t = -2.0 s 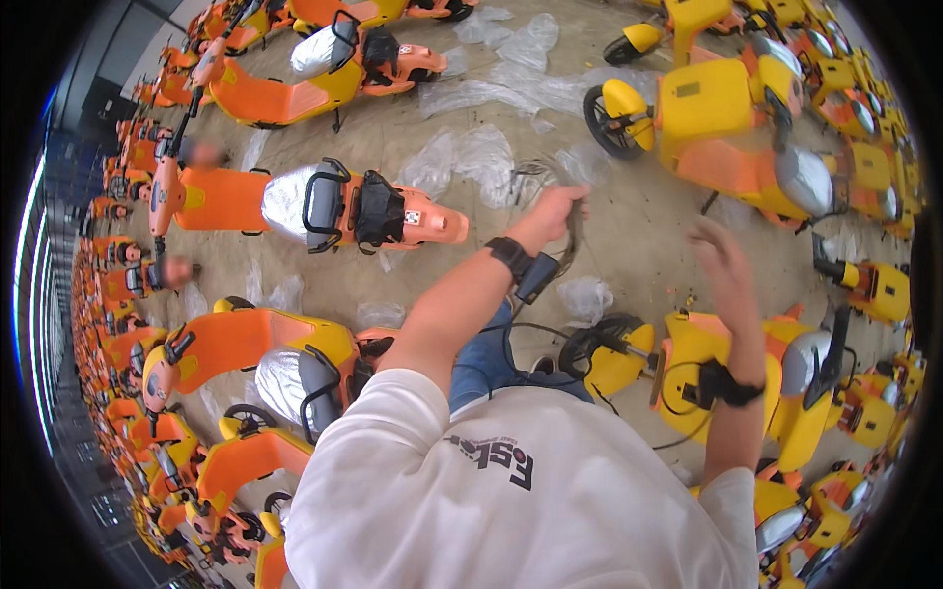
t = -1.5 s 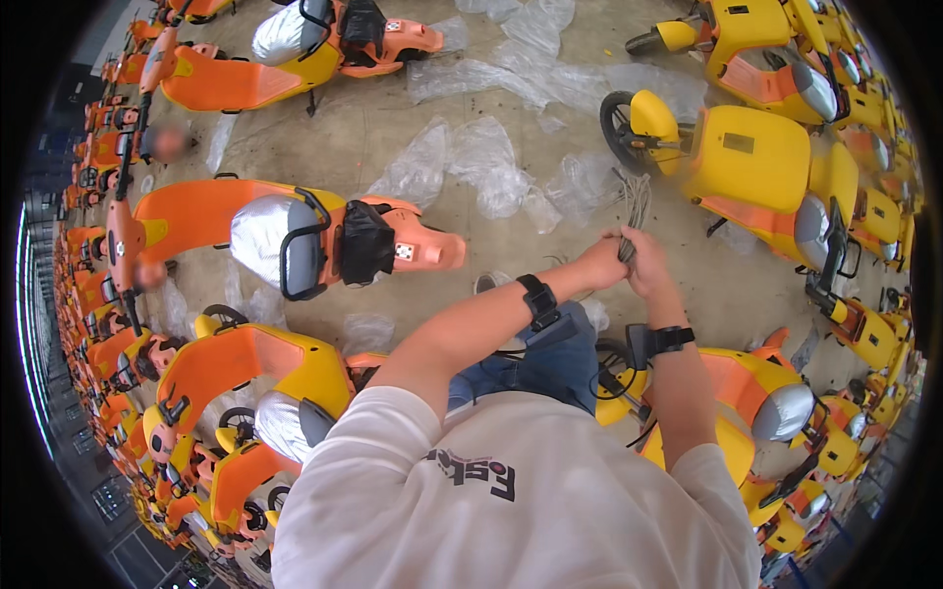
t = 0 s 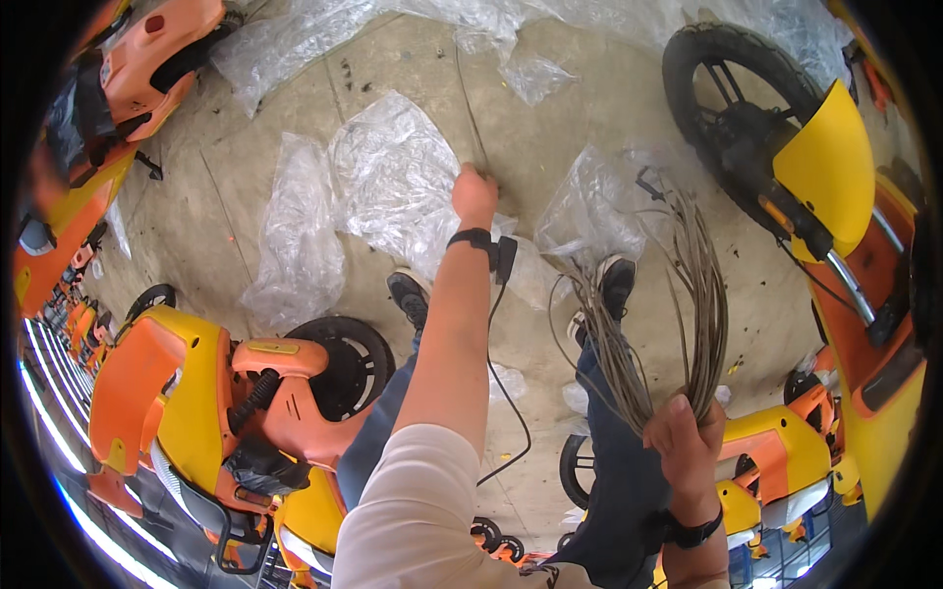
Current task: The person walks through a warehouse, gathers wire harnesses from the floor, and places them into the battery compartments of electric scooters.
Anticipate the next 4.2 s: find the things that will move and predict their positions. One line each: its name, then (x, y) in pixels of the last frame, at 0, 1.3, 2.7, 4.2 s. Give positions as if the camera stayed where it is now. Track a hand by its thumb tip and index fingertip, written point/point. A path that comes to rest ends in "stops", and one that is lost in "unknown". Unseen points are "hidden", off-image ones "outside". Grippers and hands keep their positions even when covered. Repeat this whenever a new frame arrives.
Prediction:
bundle of grey wires: (678, 420) (150, 366) (204, 104) outside
thin grey wire: (473, 125) (189, 401) hidden hidden
thin grey wire: hidden (78, 308) (245, 211) hidden
left hand: (490, 175)/(477, 175) (235, 379)/(224, 360) (259, 251)/(254, 251) (351, 75)/(355, 62)
right hand: (683, 393)/(674, 427) (52, 280)/(71, 297) (176, 36)/(191, 41) outside

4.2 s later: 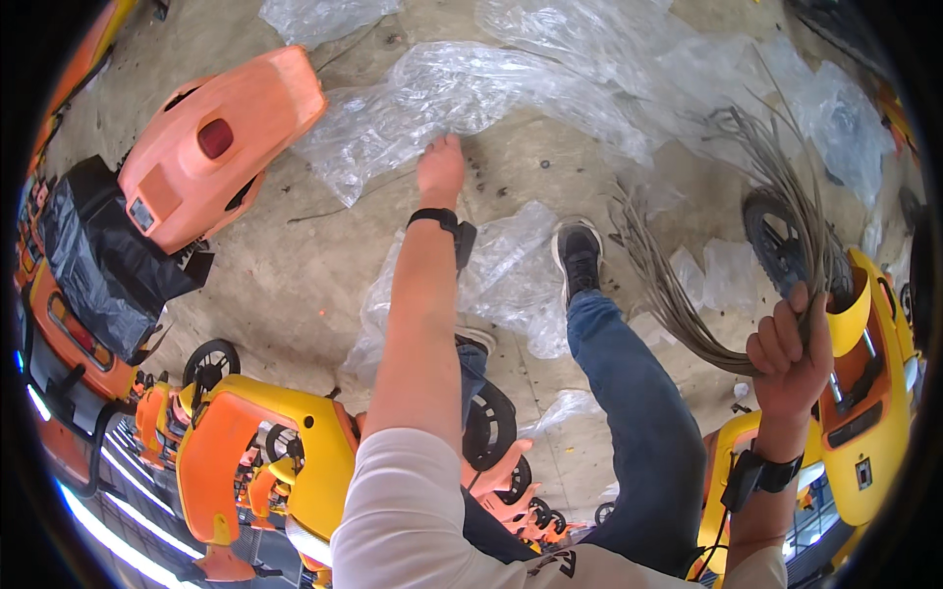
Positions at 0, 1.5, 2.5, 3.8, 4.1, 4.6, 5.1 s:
left hand: (449, 157)/(449, 140) (405, 22)/(398, 22) outside unknown

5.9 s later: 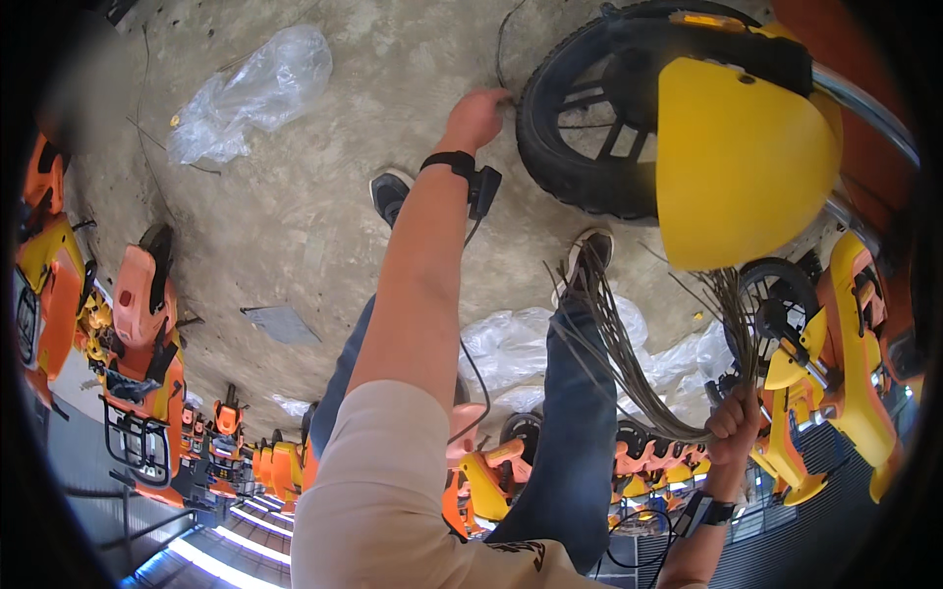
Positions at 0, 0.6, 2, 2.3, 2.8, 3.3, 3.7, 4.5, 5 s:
bundle of grey wires: (725, 420) (723, 439) hidden hidden hidden hidden hidden hidden hidden
curved grey wire: (500, 59) (483, 172) (365, 65) hidden hidden hidden hidden hidden hidden
left hand: (493, 112)/(502, 98) (432, 172)/(435, 170) (155, 196)/(168, 164) (256, 22)/(264, 17) (337, 17)/(339, 5) (334, 5)/outside unknown
right hand: (754, 385)/(746, 397) (744, 399)/(736, 423) unknown

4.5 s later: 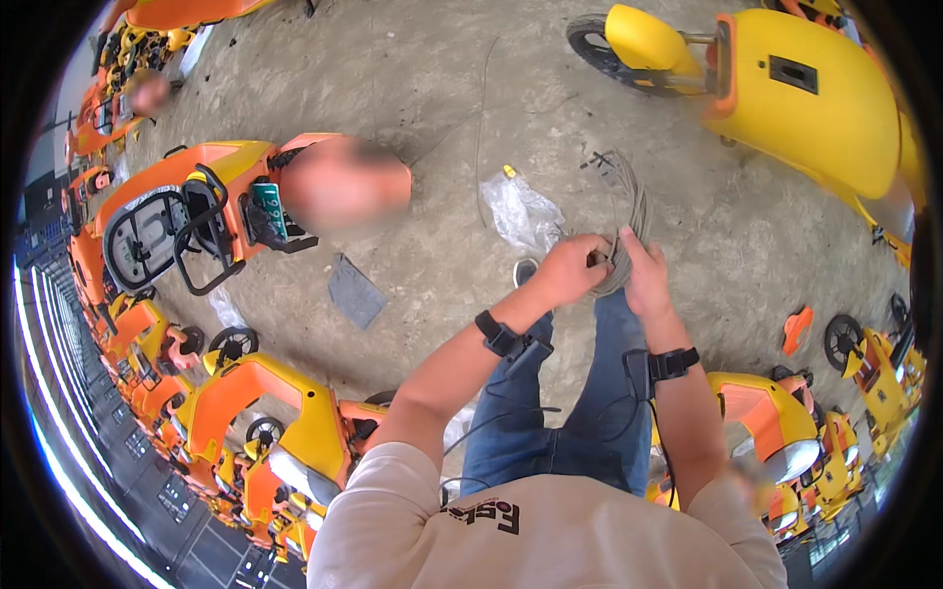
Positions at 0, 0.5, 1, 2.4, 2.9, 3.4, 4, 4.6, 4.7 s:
bundle of grey wires: (623, 262) (586, 181) (601, 159) (575, 127) (540, 43) outside outside outside outside
long thin grey wire: (479, 133) (479, 133) (489, 118) (475, 129) (531, 34) hidden hidden hidden hidden
left hand: (608, 270)/(606, 257) (485, 153)/(484, 157) (483, 133)/(477, 124) (486, 131)/(486, 130) (524, 28)/(519, 28) outside unknown
right hand: (627, 231)/(620, 232) (576, 162)/(580, 168) (598, 147)/(598, 158) (570, 118)/(577, 127) (550, 18)/(532, 33) outside outside outside outside

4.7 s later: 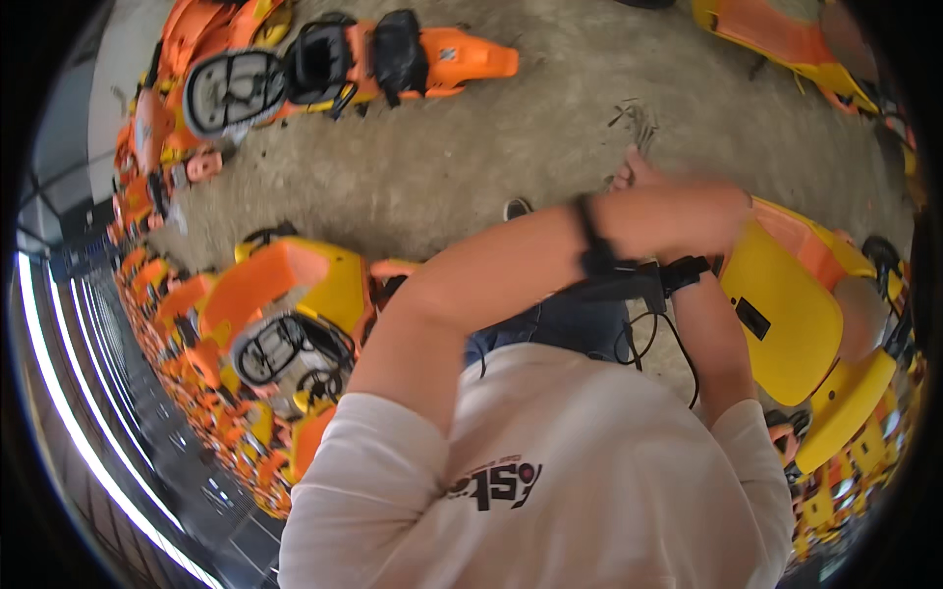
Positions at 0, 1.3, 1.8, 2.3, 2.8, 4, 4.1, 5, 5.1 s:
bundle of grey wires: (634, 155) (579, 156) (588, 165) (556, 136) (503, 115) (595, 126) (603, 119) (600, 38) (600, 21)
bent grey wire: hidden (507, 93) (491, 91) (482, 107) (488, 103) hidden hidden hidden hidden
left hand: (715, 233)/(715, 222) (488, 108)/(488, 101) (497, 101)/(495, 99) (491, 128)/(492, 123) (490, 113)/(495, 106) (296, 70)/(297, 81) (293, 73)/(294, 86) (305, 77)/(304, 87) (309, 73)/(301, 79)
right hand: (627, 148)/(627, 166) (585, 150)/(575, 161) (592, 158)/(586, 164) (552, 128)/(550, 134) (502, 113)/(503, 114) (597, 112)/(596, 117) (602, 107)/(601, 111) (597, 24)/(593, 27) (596, 10)/(592, 13)

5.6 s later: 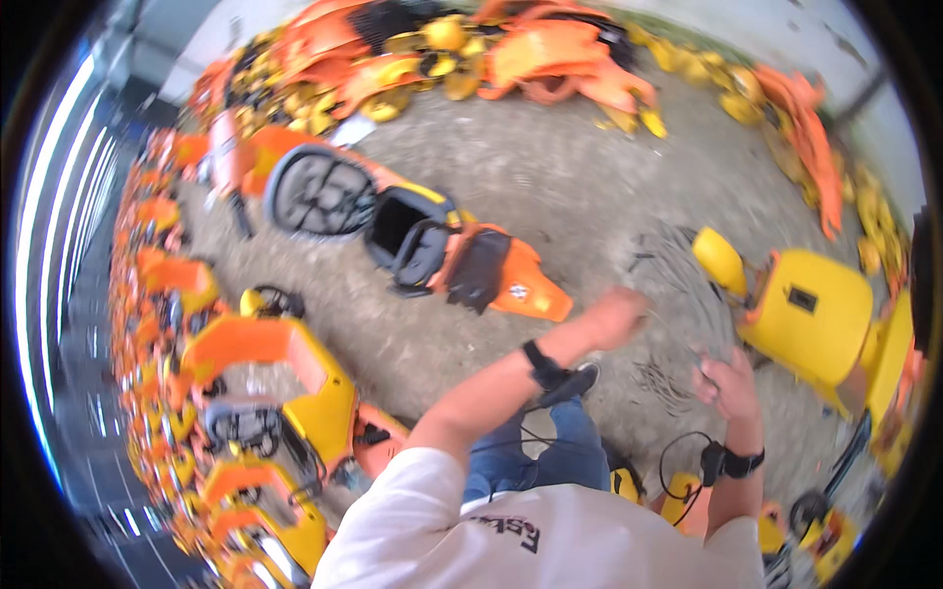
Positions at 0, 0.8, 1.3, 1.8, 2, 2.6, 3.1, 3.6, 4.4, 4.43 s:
bundle of grey wires: (715, 361) (453, 399) (303, 415) (255, 355) (240, 322) (215, 263) (199, 218) (185, 228) stops
left hand: (636, 321)/(645, 301) (403, 373)/(426, 378) (279, 394)/(306, 400) (234, 323)/(238, 329) (225, 294)/(228, 299) (213, 258)/(230, 256) (188, 274)/(197, 275) (203, 343)/(210, 344) stops
right hand: (703, 364)/(693, 349) (434, 396)/(456, 373) (295, 428)/(303, 424) (239, 363)/(248, 366) (227, 331)/(233, 328) (207, 257)/(213, 258) (191, 220)/(196, 220) (179, 235)/(183, 229) (174, 236)/(176, 232) (174, 237)/(175, 233)

